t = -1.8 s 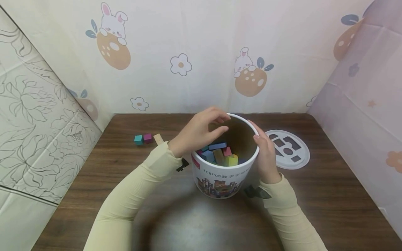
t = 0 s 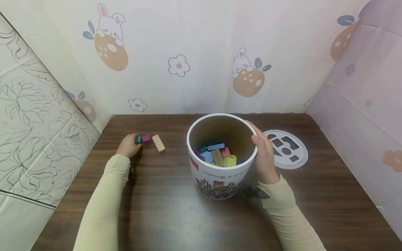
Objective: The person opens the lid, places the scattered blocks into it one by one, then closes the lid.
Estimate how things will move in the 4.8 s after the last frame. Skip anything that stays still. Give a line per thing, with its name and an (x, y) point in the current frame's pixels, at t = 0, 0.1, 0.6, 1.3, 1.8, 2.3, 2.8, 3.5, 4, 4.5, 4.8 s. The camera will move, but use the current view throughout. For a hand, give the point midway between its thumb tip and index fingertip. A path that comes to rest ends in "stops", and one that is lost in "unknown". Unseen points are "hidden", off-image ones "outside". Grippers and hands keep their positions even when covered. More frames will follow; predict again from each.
teal cube: (138, 140) (138, 140) (135, 139) (140, 125) (164, 115) (197, 117) (222, 124) (226, 131) (221, 162) stops
left hand: (144, 139) (145, 140) (140, 138) (147, 124) (173, 115) (207, 119) (232, 126) (235, 132) (235, 130) (212, 118) (181, 111)

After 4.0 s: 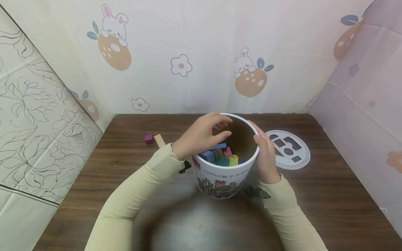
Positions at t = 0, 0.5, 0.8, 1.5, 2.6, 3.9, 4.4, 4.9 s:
purple cube: (149, 139) (149, 139) (149, 139) (149, 139) (149, 138) (171, 119) (198, 114) (227, 120)
left hand: (237, 129) (214, 118) (183, 111) (154, 130) (154, 138) (177, 119) (206, 114) (235, 121)

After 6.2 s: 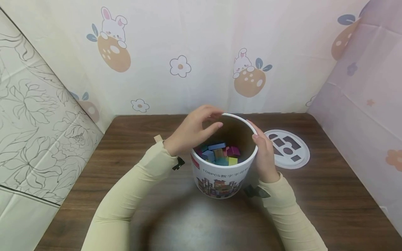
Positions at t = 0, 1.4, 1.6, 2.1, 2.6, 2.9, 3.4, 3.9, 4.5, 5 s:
long natural wood block: (158, 139) (161, 143) (160, 143) (161, 141) (160, 140) (158, 137) (160, 125) (177, 111) (219, 118) (233, 132)
left hand: (229, 120) (163, 138) (162, 141) (165, 141) (164, 142) (162, 141) (163, 128) (180, 114) (220, 121) (234, 132)

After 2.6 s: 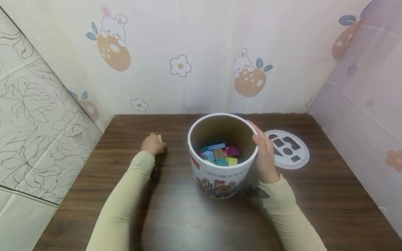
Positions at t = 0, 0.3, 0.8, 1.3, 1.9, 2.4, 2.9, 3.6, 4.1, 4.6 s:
long natural wood block: (160, 140) (158, 137) (159, 125) (177, 110) (219, 118) (233, 132) (231, 156) stops
left hand: (164, 142) (162, 140) (163, 127) (180, 113) (220, 121) (234, 133) (235, 133) (206, 117) (202, 125) (203, 127)

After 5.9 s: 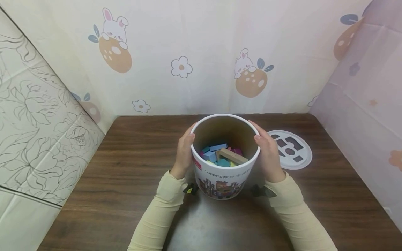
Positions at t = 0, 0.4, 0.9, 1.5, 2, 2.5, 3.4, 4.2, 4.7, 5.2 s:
white shape-sorter lid: (288, 150) (288, 150) (288, 150) (288, 150) (285, 150) (285, 150) (283, 141) (274, 133) (262, 121) (244, 117)
right hand: (260, 127) (269, 119) (300, 119) (312, 141) (316, 144) (319, 148) (318, 137) (301, 117) (290, 107) (276, 113)

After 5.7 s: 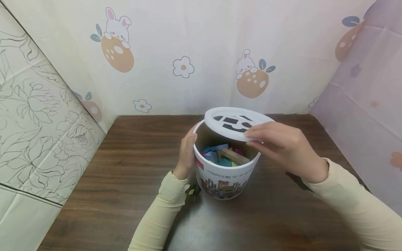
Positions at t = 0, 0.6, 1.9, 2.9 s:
white shape-sorter lid: (240, 124) (235, 130) (230, 138) (229, 139)
right hand: (256, 142) (246, 155) (240, 168) (243, 166)

